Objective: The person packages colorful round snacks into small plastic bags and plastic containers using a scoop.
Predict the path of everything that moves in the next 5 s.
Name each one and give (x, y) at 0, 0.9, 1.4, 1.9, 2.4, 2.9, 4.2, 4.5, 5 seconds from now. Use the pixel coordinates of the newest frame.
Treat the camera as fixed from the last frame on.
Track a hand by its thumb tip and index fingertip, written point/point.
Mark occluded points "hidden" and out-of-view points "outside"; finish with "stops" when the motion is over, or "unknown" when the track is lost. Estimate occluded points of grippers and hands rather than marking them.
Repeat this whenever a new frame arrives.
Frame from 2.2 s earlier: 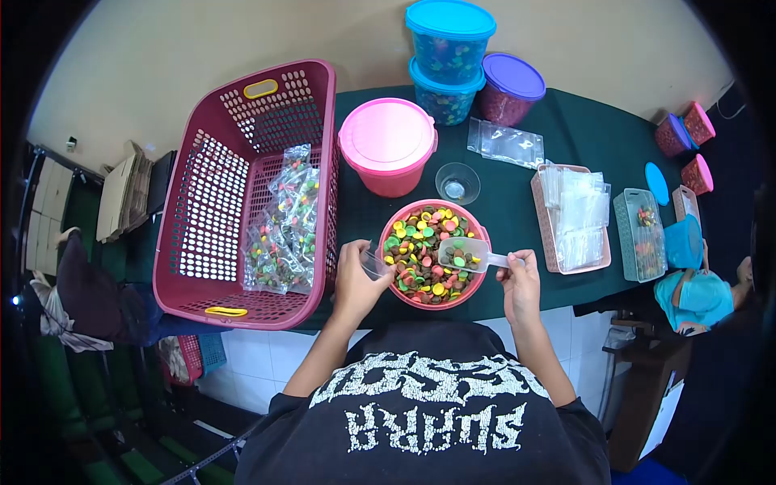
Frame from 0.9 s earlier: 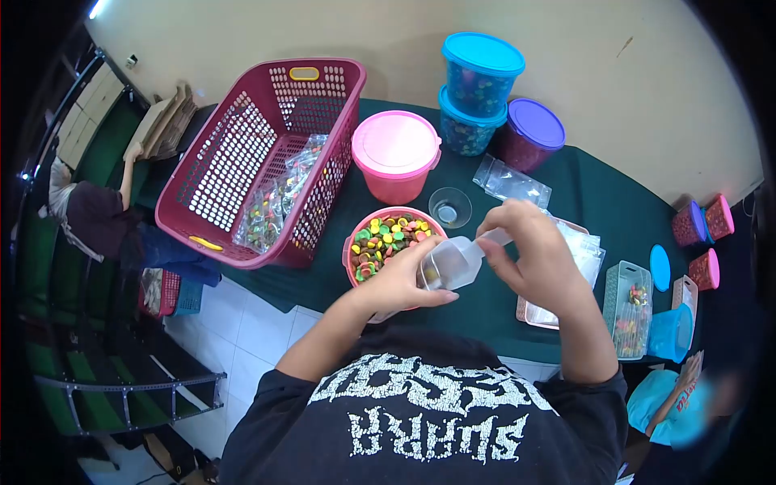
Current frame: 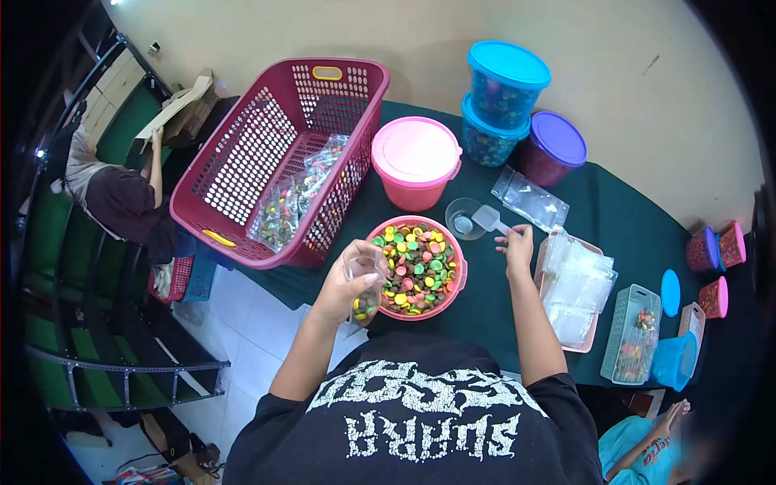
clear plastic scoop: (491, 221) (471, 228) stops
pink round lid: (416, 149) (416, 149) (415, 148) (422, 234) (411, 266) stops
small clear zip bag: (364, 289) (340, 266) (323, 254) (310, 260) (332, 273) (404, 305) (450, 322) (448, 322) (452, 306)
left hand: (376, 279)/(376, 254) (352, 270)/(353, 236) (334, 274)/(339, 235) (321, 275)/(321, 226) (332, 278)/(322, 237) (398, 312)/(421, 288) (454, 315)/(447, 310) (451, 306)/(441, 301) (439, 286)/(429, 285)
right hand: (509, 230)/(512, 227) (473, 215)/(481, 204) (428, 189)/(427, 179) (426, 293)/(425, 286) (407, 323)/(409, 312) (413, 318)/(424, 277) (459, 315)/(466, 313) (467, 308)/(474, 308) (483, 296)/(487, 295)

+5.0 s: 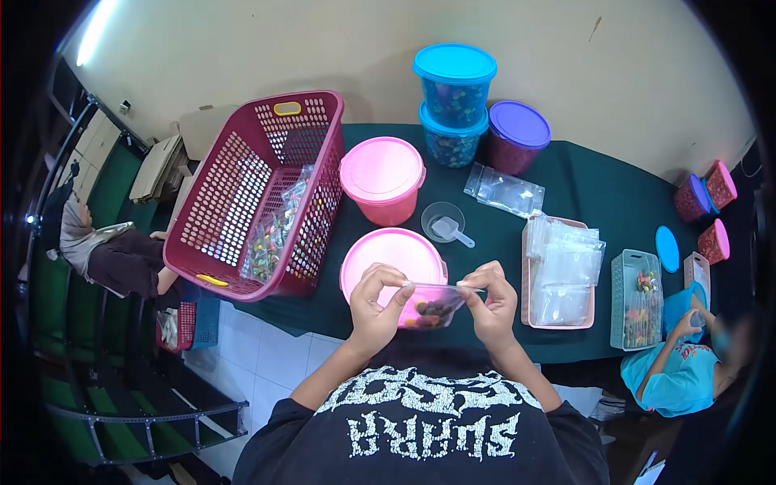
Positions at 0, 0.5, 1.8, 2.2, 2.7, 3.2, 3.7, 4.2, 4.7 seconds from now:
small clear zip bag: (428, 306) (446, 282) (429, 304) (399, 302) (424, 226) (280, 220) (266, 217) (268, 250) (268, 250)
left hand: (412, 288)/(402, 289) (426, 296)/(408, 267) (413, 307)/(408, 305) (354, 294)/(363, 299) (236, 268)/(254, 244) (230, 230)/(232, 216) (211, 222)/(203, 202) (197, 221)/(198, 211) (221, 276)/(222, 267)
right hand: (457, 290)/(461, 288) (464, 285)/(469, 279) (442, 307)/(448, 301) (397, 322)/(409, 293) (399, 243)/(379, 248) (219, 248)/(232, 231) (218, 232)/(246, 216) (213, 241)/(224, 225) (422, 297)/(420, 289)

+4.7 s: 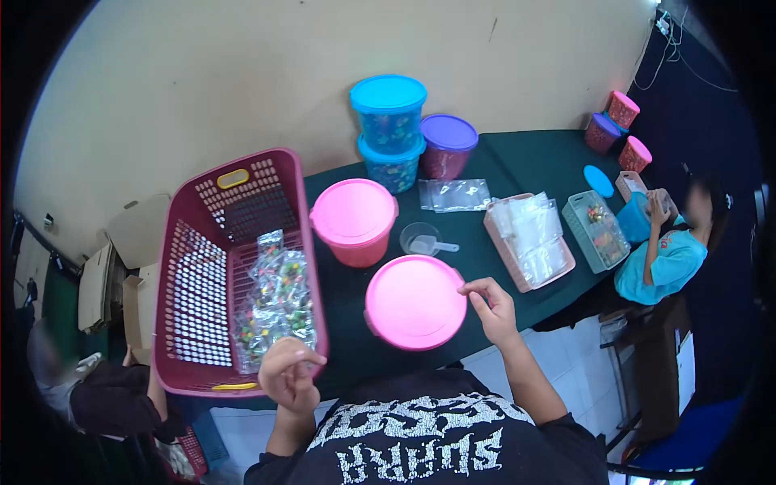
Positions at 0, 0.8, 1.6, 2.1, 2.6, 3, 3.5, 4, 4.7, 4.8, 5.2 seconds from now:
small clear zip bag: hidden (553, 254) (553, 256) (563, 252) (569, 246) (573, 253) (516, 268) (500, 322) (414, 330) (410, 331) (396, 328)
left hand: (294, 366)/(294, 355) (550, 278)/(547, 266) (529, 269)/(526, 259) (547, 259)/(544, 257) (541, 241)/(536, 243) (550, 251)/(545, 252) (541, 307)/(531, 268) (503, 337)/(489, 287) (430, 345)/(415, 298) (427, 345)/(412, 301) (409, 346)/(399, 306)
right hand: (468, 297)/(462, 291) (551, 272)/(563, 256) (557, 263)/(563, 257) (565, 260)/(569, 259) (579, 244)/(580, 241) (566, 272)/(564, 255) (523, 285)/(519, 284) (482, 319)/(480, 319) (411, 322)/(425, 334) (410, 321)/(423, 333) (413, 319)/(427, 315)

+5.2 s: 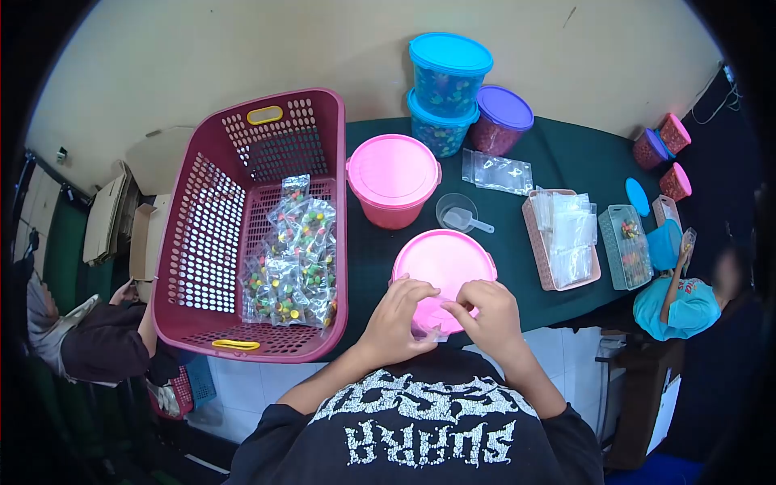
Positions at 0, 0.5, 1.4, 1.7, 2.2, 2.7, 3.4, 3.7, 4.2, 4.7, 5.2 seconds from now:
clear plastic scoop: (462, 219) (462, 219) (462, 219) (462, 220) (463, 220) (464, 223) (503, 254) (487, 275) (489, 269) (513, 276) (517, 285)
pink round lid: (444, 276) (445, 278) (394, 164) stops
small clear zip bag: (432, 319) (405, 319) (395, 330) (385, 318) (392, 316) (407, 324) (421, 318) (422, 318) (412, 322) (461, 307) (476, 310)
left hand: (434, 333)/(435, 290) (416, 329)/(399, 283) (404, 337)/(392, 301) (400, 322)/(376, 290) (404, 302)/(377, 284) (412, 304)/(395, 291) (438, 317)/(422, 295) (437, 319)/(420, 298) (430, 319)/(407, 303) (465, 318)/(452, 280) (478, 322)/(470, 279)
right hand: (446, 306)/(461, 305) (447, 336)/(451, 327) (407, 202)/(407, 197) (417, 199)/(421, 185) (477, 221)/(482, 227) (473, 232)/(471, 239) (527, 241)/(524, 242) (512, 258)/(507, 261) (516, 253)/(511, 262) (542, 247)/(535, 258) (544, 250)/(538, 258)

